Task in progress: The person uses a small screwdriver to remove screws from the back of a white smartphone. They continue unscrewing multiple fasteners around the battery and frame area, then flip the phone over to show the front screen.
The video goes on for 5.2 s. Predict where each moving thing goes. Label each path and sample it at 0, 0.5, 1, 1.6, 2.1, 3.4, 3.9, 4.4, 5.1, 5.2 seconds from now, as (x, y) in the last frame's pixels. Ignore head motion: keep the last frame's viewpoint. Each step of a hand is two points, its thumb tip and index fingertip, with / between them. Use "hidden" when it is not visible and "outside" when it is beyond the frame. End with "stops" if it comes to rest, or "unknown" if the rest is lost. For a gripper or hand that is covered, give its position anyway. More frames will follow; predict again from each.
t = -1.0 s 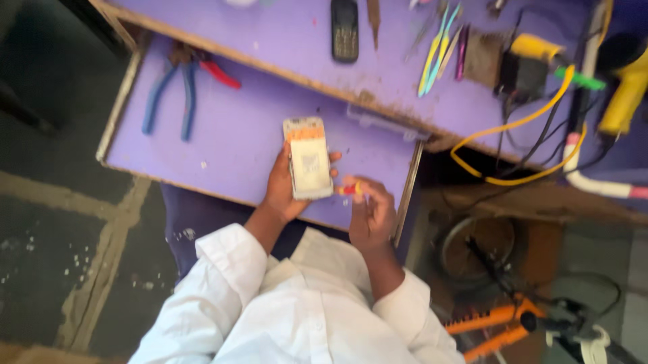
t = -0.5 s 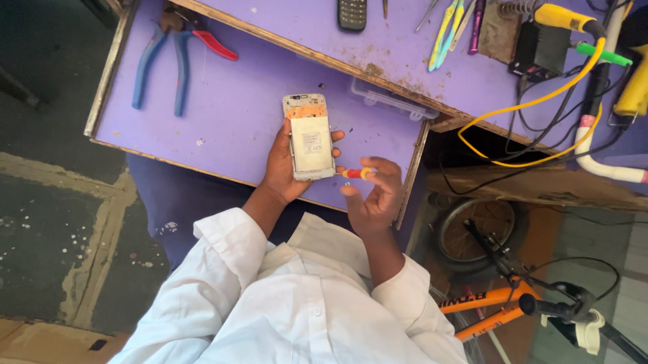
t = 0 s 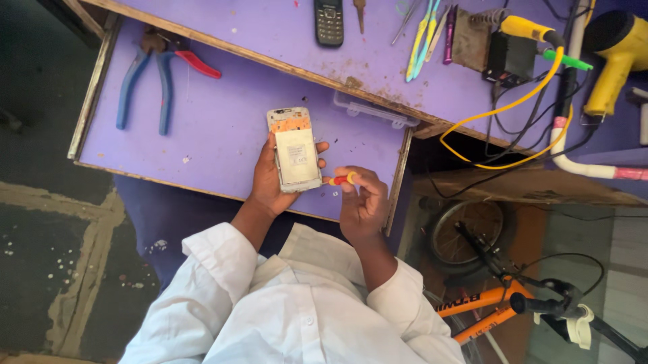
white smartphone: (295, 150) (294, 144) (285, 144) (270, 87) (276, 19) outside outside outside outside outside
small red and yellow screwdriver: (340, 180) (350, 173) (376, 176) hidden hidden (362, 23) outside outside outside (380, 1)
black keypad phone: (328, 18) (328, 18) (328, 18) (332, 1) outside stops
left hand: (267, 119)/(314, 114) (266, 114)/(313, 110) (253, 125)/(297, 114) (225, 55)/(283, 46) outside outside outside outside outside outside
right hand: (341, 185)/(354, 176) (352, 177)/(368, 170) (385, 176)/(394, 165) (300, 16)/outside (319, 8)/outside (340, 8)/outside outside outside outside outside

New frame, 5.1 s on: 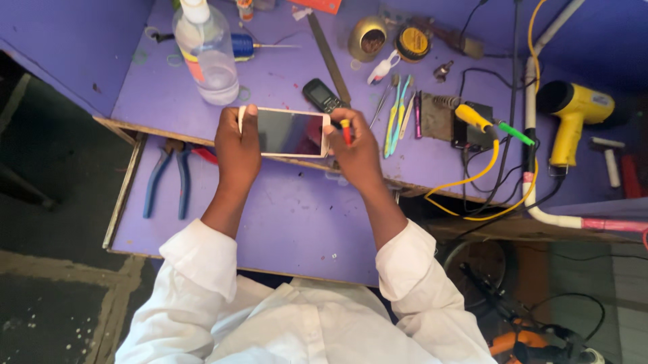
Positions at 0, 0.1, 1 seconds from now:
small red and yellow screwdriver: (347, 132) (359, 136) (380, 187)
left hand: (256, 90)/(252, 107) (251, 92)/(252, 110) (252, 106)/(251, 125)
right hand: (322, 119)/(329, 104) (336, 123)/(346, 107) (362, 176)/(376, 159)

